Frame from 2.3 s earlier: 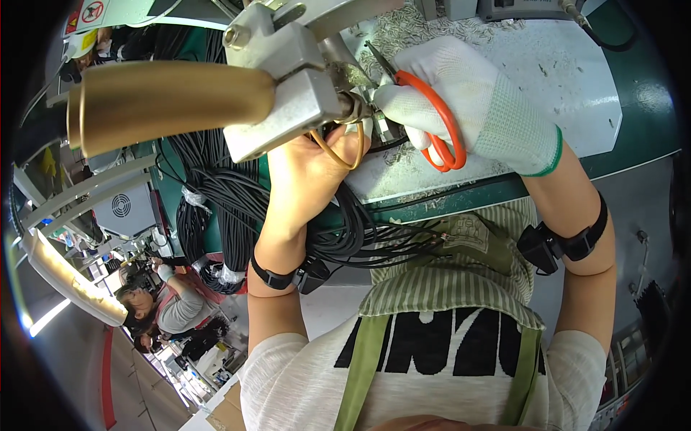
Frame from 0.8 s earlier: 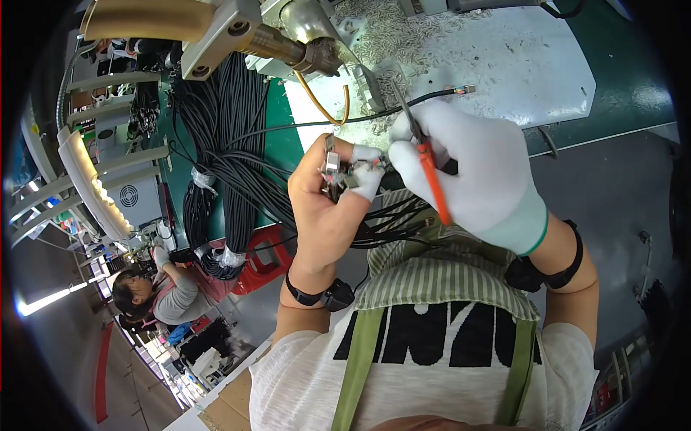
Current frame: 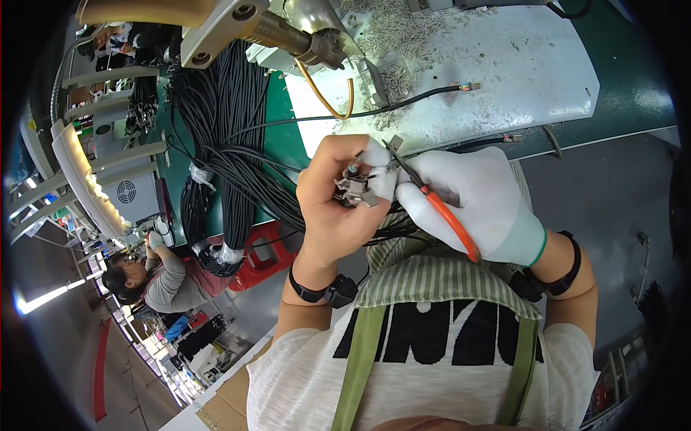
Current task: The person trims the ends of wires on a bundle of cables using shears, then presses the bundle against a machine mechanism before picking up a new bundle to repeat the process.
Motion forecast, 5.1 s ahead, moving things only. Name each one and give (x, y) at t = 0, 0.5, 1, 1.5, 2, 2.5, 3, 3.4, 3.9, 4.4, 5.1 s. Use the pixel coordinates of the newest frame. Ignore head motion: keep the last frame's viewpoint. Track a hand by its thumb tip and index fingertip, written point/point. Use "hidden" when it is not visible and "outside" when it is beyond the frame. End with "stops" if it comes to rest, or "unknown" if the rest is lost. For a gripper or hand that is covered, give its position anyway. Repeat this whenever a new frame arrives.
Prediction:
orange-handled shears: (431, 196) (419, 194) (401, 189) (399, 181) (418, 200) (402, 68) (406, 73) (403, 72) (404, 64) (457, 215) (490, 205)
bundle of black cables with metal connectors: (349, 190) (335, 170) (325, 169) (324, 179) (332, 172) (329, 163) (338, 176) (340, 178) (342, 172) (341, 184) (340, 178)
left hand: (389, 171)/(370, 153) (373, 160)/(361, 146) (360, 159)/(352, 145) (356, 175)/(348, 157) (366, 172)/(358, 161) (334, 94)/(332, 102) (356, 101)/(352, 106) (357, 94)/(352, 97) (352, 96)/(352, 100) (368, 192)/(373, 179) (382, 176)/(384, 156)
right hand: (413, 196)/(410, 177) (407, 179)/(407, 172) (397, 179)/(397, 155) (413, 170)/(404, 141) (392, 204)/(396, 206) (380, 92)/(395, 84) (379, 97)/(392, 104) (373, 81)/(392, 105) (371, 70)/(394, 100) (437, 225)/(448, 245) (473, 204)/(470, 186)

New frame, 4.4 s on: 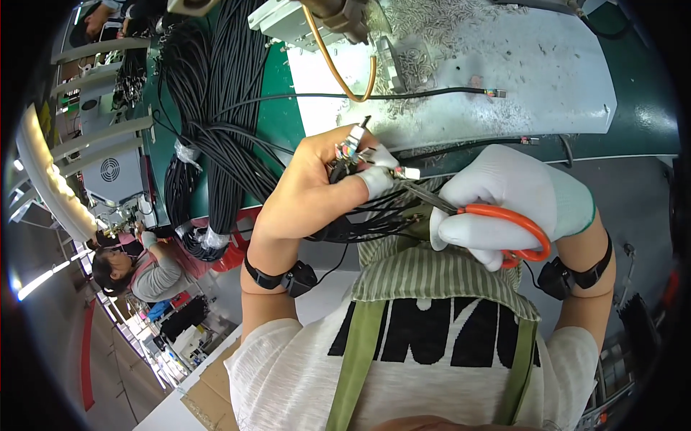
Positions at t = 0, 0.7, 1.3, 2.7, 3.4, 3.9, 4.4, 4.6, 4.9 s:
orange-handled shears: (475, 210) (509, 201) (460, 171) (443, 201) (441, 50) (453, 39) (445, 39) (452, 34) (484, 130)
bundle of black cables with metal connectors: (344, 167) (345, 160) (355, 187) (367, 178) (354, 154) (355, 163) (357, 171) (361, 164) (322, 140)
left hand: (374, 178)/(381, 164) (394, 161)/(396, 138) (392, 194)/(385, 171) (401, 171)/(388, 150) (363, 67)/(360, 67) (381, 74)/(375, 62) (375, 71)/(368, 67) (376, 69)/(374, 70) (366, 134)/(356, 125)
right hand: (454, 220)/(462, 242) (492, 199)/(488, 179) (438, 174)/(445, 162) (425, 195)/(435, 187) (409, 51)/(425, 76) (406, 56)/(432, 78) (407, 75)/(428, 78) (411, 52)/(433, 73) (442, 129)/(454, 139)

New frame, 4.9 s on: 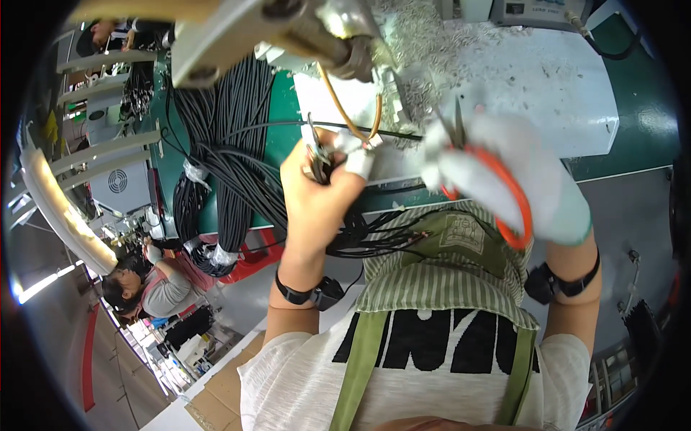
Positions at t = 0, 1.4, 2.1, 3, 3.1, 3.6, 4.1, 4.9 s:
orange-handled shears: (477, 157) (439, 231) (426, 229) (417, 237) (426, 232) (437, 226) (432, 227) (434, 234)
bundle of black cables with metal connectors: (324, 165) (341, 210) (348, 208) (347, 218) (344, 214) (366, 209) stops
left hand: (365, 159)/(356, 150) (380, 191)/(349, 185) (384, 195)/(349, 185) (385, 197)/(353, 187) (385, 199)/(350, 187) (387, 196)/(365, 186) stops
right hand: (436, 158)/(448, 165) (422, 227)/(441, 224) (410, 210)/(419, 194) (420, 223)/(433, 217) (423, 221)/(433, 213) (427, 223)/(418, 237) (419, 225)/(416, 248) (418, 229)/(415, 244)

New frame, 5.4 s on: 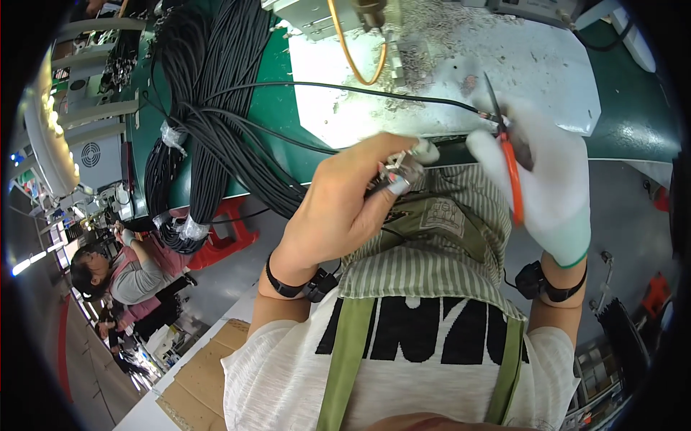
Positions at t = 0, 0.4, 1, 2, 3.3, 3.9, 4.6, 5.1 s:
orange-handled shears: (507, 149) (491, 159) (453, 195) (477, 160) (437, 54) (428, 167) (486, 187) (472, 187)
bundle of black cables with metal connectors: (390, 178) (384, 191) (357, 178) (324, 121) (339, 149) (343, 175) (386, 170) (374, 156)
left hand: (414, 177)/(411, 151) (400, 196)/(406, 150) (409, 178)/(397, 146) (373, 121)/(366, 108) (366, 75)/(362, 74) (380, 171)/(373, 133) (421, 174)/(410, 148) (422, 162)/(413, 146)
right hand: (486, 142)/(493, 125) (465, 158)/(458, 161) (448, 163)/(455, 140) (437, 146)/(439, 152) (404, 74)/(420, 81) (413, 177)/(422, 147) (467, 173)/(470, 185) (467, 158)/(477, 145)

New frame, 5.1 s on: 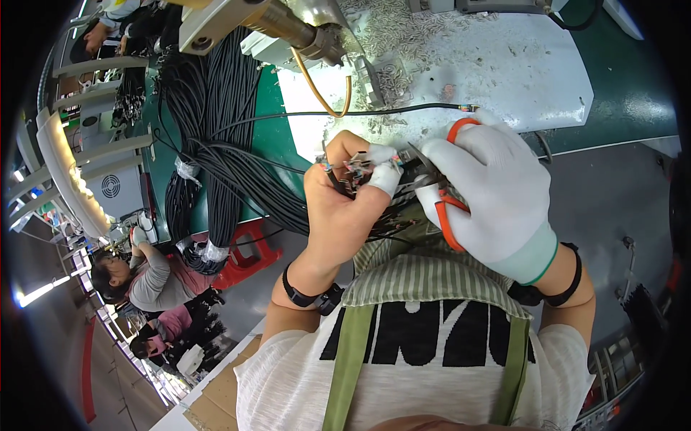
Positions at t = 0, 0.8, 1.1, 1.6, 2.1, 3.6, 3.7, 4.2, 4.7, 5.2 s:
orange-handled shears: (444, 194) (434, 201) (436, 211) (439, 194) (408, 70) (467, 150) (434, 167) (435, 163) (447, 140) (436, 171)
bundle of black cables with metal connectors: (353, 177) (367, 190) (361, 198) (354, 162) (333, 165) (335, 176) (378, 189) (378, 192) (376, 189) (335, 174)
left hand: (397, 176)/(387, 163) (397, 172)/(383, 159) (401, 178)/(385, 163) (391, 163)/(383, 149) (344, 98)/(345, 87) (360, 168)/(357, 149) (395, 180)/(385, 159) (404, 214)/(403, 192) (404, 189)/(383, 152) (378, 172)/(358, 143)
right hand: (436, 167)/(443, 154) (432, 190)/(432, 167) (422, 205)/(424, 188) (413, 198)/(417, 199) (381, 90)/(402, 98) (441, 133)/(454, 119) (416, 163)/(425, 146) (416, 176)/(415, 153) (423, 158)/(420, 163) (424, 147)/(421, 119)

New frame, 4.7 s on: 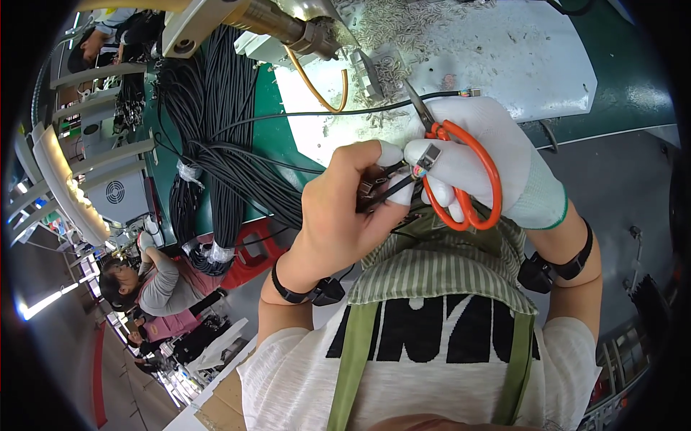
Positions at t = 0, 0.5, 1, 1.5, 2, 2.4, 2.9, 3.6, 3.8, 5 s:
orange-handled shears: (445, 138) (435, 169) (431, 198) (416, 191) (438, 95) (400, 66) (405, 68) (401, 69) (400, 67) (435, 202)
bundle of black cables with metal connectors: (377, 187) (335, 174) (347, 187) (343, 179) (327, 182) (325, 174) (325, 175) (328, 180) (327, 178) (320, 188)
left hand: (404, 187)/(382, 151) (378, 170)/(357, 143) (386, 172)/(360, 147) (378, 163)/(356, 148) (328, 101)/(330, 97) (345, 95)/(340, 96) (347, 100)/(342, 106) (344, 103)/(342, 94) (342, 100)/(343, 97) (350, 169)/(365, 156)
right hand: (422, 156)/(419, 162) (422, 146)/(419, 118) (426, 191)/(423, 170) (412, 164)/(410, 149) (413, 112)/(431, 113) (367, 90)/(391, 101) (379, 88)/(402, 100) (372, 100)/(398, 99) (367, 91)/(392, 98) (433, 192)/(434, 185)

